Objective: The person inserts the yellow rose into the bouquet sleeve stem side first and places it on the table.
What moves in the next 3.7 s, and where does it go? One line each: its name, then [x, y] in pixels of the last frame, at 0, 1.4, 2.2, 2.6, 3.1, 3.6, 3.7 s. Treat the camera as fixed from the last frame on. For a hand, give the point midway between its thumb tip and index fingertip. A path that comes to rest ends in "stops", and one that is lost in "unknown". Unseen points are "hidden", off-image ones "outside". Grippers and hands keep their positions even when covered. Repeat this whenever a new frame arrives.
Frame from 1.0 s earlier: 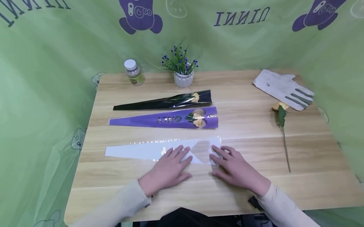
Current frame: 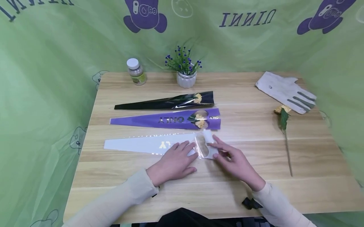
white bouquet sleeve: [164, 144] [163, 145] [164, 149] [163, 152] [163, 152] [163, 147] hidden
left hand: [198, 163] [201, 160] [205, 161] [205, 161] [204, 160] [204, 153] unknown

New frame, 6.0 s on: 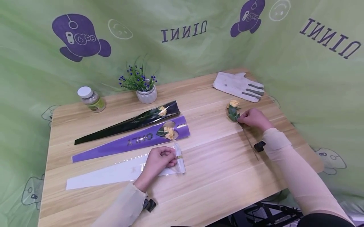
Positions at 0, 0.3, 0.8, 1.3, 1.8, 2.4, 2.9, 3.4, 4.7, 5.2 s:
yellow rose with stem: [236, 117] [232, 118] [231, 111] [224, 122] [224, 130] [220, 133] [215, 135] [214, 137] [208, 142] [207, 143]
left hand: [175, 155] [175, 155] [177, 155] [180, 153] [180, 153] [181, 152] stops
right hand: [240, 121] [237, 121] [234, 115] [225, 123] [224, 132] [218, 135] [218, 135] [219, 136] [213, 141] [213, 142]

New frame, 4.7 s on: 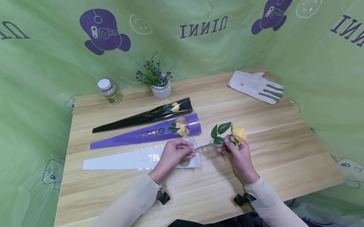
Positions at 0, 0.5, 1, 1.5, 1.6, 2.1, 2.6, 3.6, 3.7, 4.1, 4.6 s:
yellow rose with stem: [220, 141] [219, 142] [218, 141] [216, 143] [216, 143] [214, 143] [213, 144] [209, 146] stops
right hand: [225, 140] [224, 141] [224, 141] [222, 142] [222, 142] [219, 144] [217, 145] [212, 149] [211, 149] [219, 143] [218, 144]

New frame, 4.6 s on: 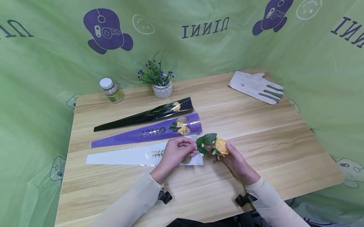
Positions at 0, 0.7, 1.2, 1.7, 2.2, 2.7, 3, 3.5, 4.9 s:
yellow rose with stem: [208, 146] [207, 148] [205, 149] [203, 149] [203, 150] [200, 148] [197, 148] hidden [182, 148]
right hand: [218, 144] [215, 148] [215, 149] [212, 149] [210, 149] [204, 148] [202, 149] [196, 157] unknown

